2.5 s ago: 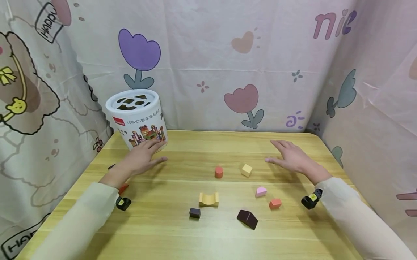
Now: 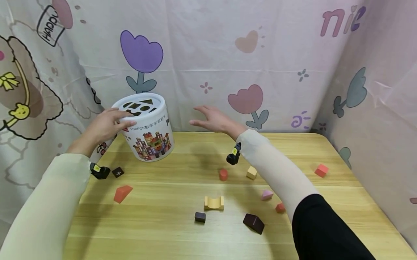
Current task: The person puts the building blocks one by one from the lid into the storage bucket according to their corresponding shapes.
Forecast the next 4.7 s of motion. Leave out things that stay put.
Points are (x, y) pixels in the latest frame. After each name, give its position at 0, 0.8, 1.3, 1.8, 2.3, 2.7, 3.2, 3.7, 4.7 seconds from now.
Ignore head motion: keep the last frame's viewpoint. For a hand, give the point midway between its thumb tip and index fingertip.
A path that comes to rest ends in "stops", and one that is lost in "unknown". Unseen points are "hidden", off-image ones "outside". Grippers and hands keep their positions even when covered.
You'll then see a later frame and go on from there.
white shape-sorter bucket with lid: (145, 127) (156, 139) (161, 140) (174, 138) (191, 136) (206, 136) (218, 136) (228, 138) (231, 139)
left hand: (127, 119) (131, 131) (135, 130) (149, 125) (167, 118) (183, 117) (196, 115) (207, 115) (210, 115)
right hand: (186, 114) (164, 116) (169, 121) (184, 120) (203, 119) (218, 118) (235, 119) (246, 122) (256, 127)

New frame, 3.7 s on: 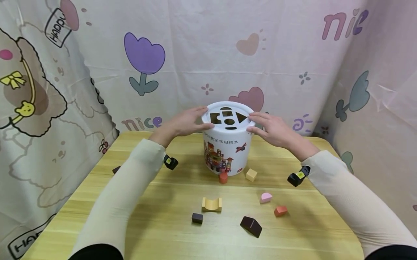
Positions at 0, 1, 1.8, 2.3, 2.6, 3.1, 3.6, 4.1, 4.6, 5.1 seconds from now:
yellow cube block: (251, 175) (251, 175) (251, 175) (251, 175) (251, 174) (260, 161) (269, 135) (260, 113) (244, 108) (234, 109)
right hand: (245, 124) (255, 129) (252, 161) (248, 173) (247, 175) (256, 163) (265, 136) (257, 112) (241, 108) (230, 107)

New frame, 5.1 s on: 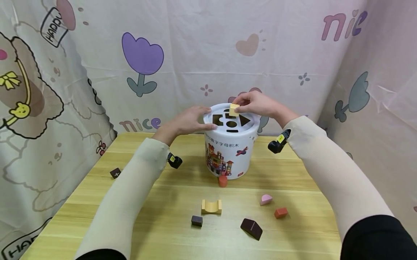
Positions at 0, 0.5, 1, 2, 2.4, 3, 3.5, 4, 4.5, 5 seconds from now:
right hand: (230, 108) (226, 113) (230, 112) (253, 124) (263, 136) (266, 166) (262, 188) (260, 205) (258, 206) (257, 197)

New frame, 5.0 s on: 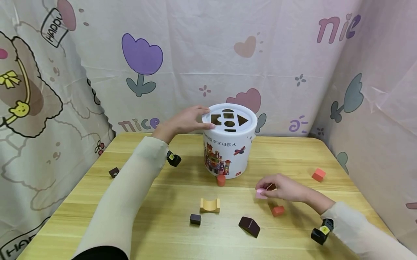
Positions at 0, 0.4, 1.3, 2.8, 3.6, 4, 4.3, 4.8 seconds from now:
pink semicircle block: (261, 194) (260, 176) (255, 135) (231, 105) (227, 108) (228, 115) hidden hidden
right hand: (255, 195) (255, 177) (251, 134) (226, 102) (222, 107) (221, 109) (224, 106) (232, 106)

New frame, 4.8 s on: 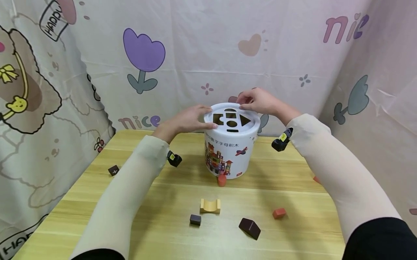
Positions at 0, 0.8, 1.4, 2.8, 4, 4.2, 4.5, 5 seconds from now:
orange-red cube block: (317, 179) (317, 179) (317, 179) (317, 179) (320, 177) (316, 171) (309, 160) (295, 139)
right hand: (235, 106) (256, 113) (278, 127) (318, 171) (317, 175) (313, 169) (307, 159) (294, 139)

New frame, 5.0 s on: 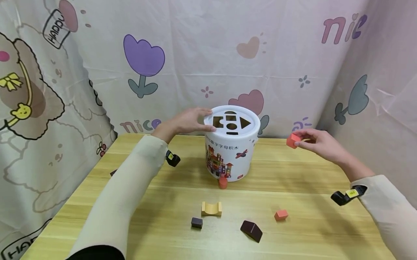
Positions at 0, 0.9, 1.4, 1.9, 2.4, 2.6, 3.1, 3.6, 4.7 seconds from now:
orange-red cube block: (293, 141) (263, 118) (249, 110) (237, 108) (231, 113) (231, 115) hidden hidden hidden
right hand: (293, 141) (261, 117) (246, 108) (233, 106) (227, 110) (227, 113) (226, 117) (232, 114) (260, 129)

